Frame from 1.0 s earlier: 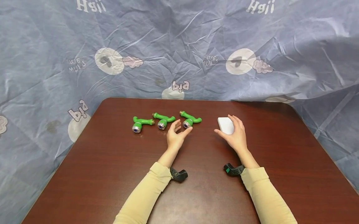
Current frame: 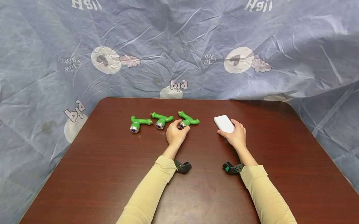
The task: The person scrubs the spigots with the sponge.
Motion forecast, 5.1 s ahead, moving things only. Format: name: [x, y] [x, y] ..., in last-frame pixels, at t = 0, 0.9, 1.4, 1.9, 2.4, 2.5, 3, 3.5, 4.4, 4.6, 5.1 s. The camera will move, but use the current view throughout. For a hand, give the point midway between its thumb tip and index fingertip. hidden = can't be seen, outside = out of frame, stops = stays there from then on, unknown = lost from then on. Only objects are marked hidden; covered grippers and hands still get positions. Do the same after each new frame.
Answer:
green spigot with chrome cap: [188, 121] [191, 123] [197, 112] [195, 125] [193, 124] [194, 122] [194, 127] [193, 126] [189, 118] [187, 118] [186, 116]
white rectangular sponge: [224, 124] [211, 110] [197, 122] [203, 116] [202, 115] [205, 113] [200, 118] [199, 117] [208, 112] [207, 115] [207, 117]
left hand: [189, 123] [187, 123] [188, 123] [191, 124] [188, 122] [188, 122] [188, 122] [189, 122] [183, 119] [182, 118] [181, 117]
right hand: [230, 125] [216, 115] [204, 127] [209, 121] [209, 121] [211, 118] [206, 123] [207, 121] [215, 119] [215, 120] [214, 122]

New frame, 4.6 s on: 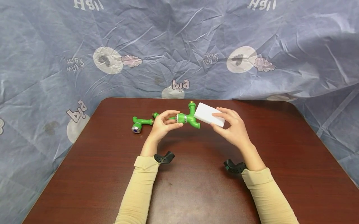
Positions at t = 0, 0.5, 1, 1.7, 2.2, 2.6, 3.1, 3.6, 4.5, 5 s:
green spigot with chrome cap: [190, 118] [188, 116] [187, 117] [185, 118] [189, 121] [187, 126] [187, 126] [186, 121] stops
white rectangular sponge: [209, 115] [210, 118] [208, 117] [201, 117] [205, 112] [199, 117] [201, 116] [204, 115] stops
left hand: [184, 119] [183, 118] [183, 122] [189, 125] [191, 128] [191, 128] [191, 128] [189, 124] [184, 119] [185, 119]
right hand: [218, 120] [216, 123] [214, 123] [208, 124] [211, 119] [208, 123] [209, 122] stops

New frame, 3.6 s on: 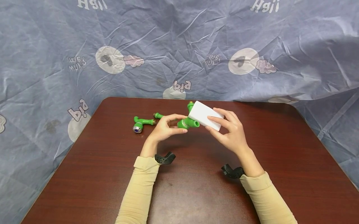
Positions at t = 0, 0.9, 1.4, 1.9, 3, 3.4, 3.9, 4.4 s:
left hand: [190, 125] [186, 119] [187, 119] [189, 119] [191, 119] [190, 119] [193, 122] [194, 123]

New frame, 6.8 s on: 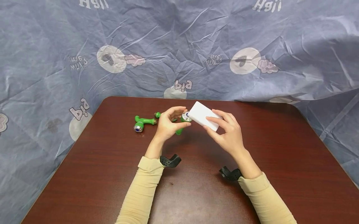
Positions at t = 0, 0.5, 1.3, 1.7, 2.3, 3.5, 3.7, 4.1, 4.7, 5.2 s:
green spigot with chrome cap: [184, 119] [185, 120] [187, 120] [187, 125] [187, 122] [189, 119] [192, 119] [194, 125] stops
white rectangular sponge: [204, 116] [204, 116] [204, 118] [203, 119] [205, 118] [208, 116] [212, 113] [206, 116] stops
right hand: [210, 123] [209, 123] [210, 125] [210, 125] [212, 125] [214, 121] [217, 119] [212, 124] stops

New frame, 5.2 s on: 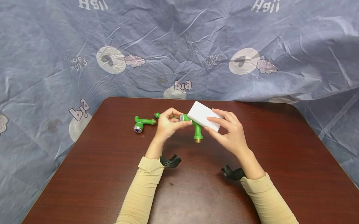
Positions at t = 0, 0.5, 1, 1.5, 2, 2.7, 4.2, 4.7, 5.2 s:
green spigot with chrome cap: [196, 126] [195, 129] [190, 116] [189, 114] [191, 115] [188, 112] [187, 118] [192, 119] [191, 120]
white rectangular sponge: [204, 116] [204, 119] [207, 123] [214, 119] [209, 117] [212, 123] [207, 117] [210, 114] [209, 115]
left hand: [190, 120] [188, 119] [185, 116] [184, 115] [186, 115] [183, 113] [195, 117] [197, 118] [198, 118]
right hand: [211, 124] [211, 128] [215, 133] [222, 126] [215, 124] [220, 130] [215, 124] stops

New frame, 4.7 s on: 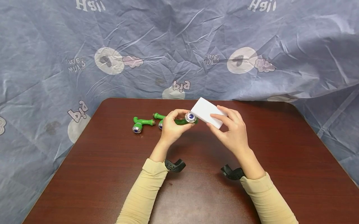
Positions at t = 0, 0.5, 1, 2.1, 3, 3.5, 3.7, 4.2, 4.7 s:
white rectangular sponge: [208, 113] [207, 114] [203, 118] [202, 116] [220, 108] stops
left hand: [195, 118] [196, 118] [194, 117] [195, 118] [194, 116] [191, 120] [190, 123] [190, 129] [189, 127]
right hand: [214, 120] [213, 121] [211, 125] [209, 123] [226, 115] stops

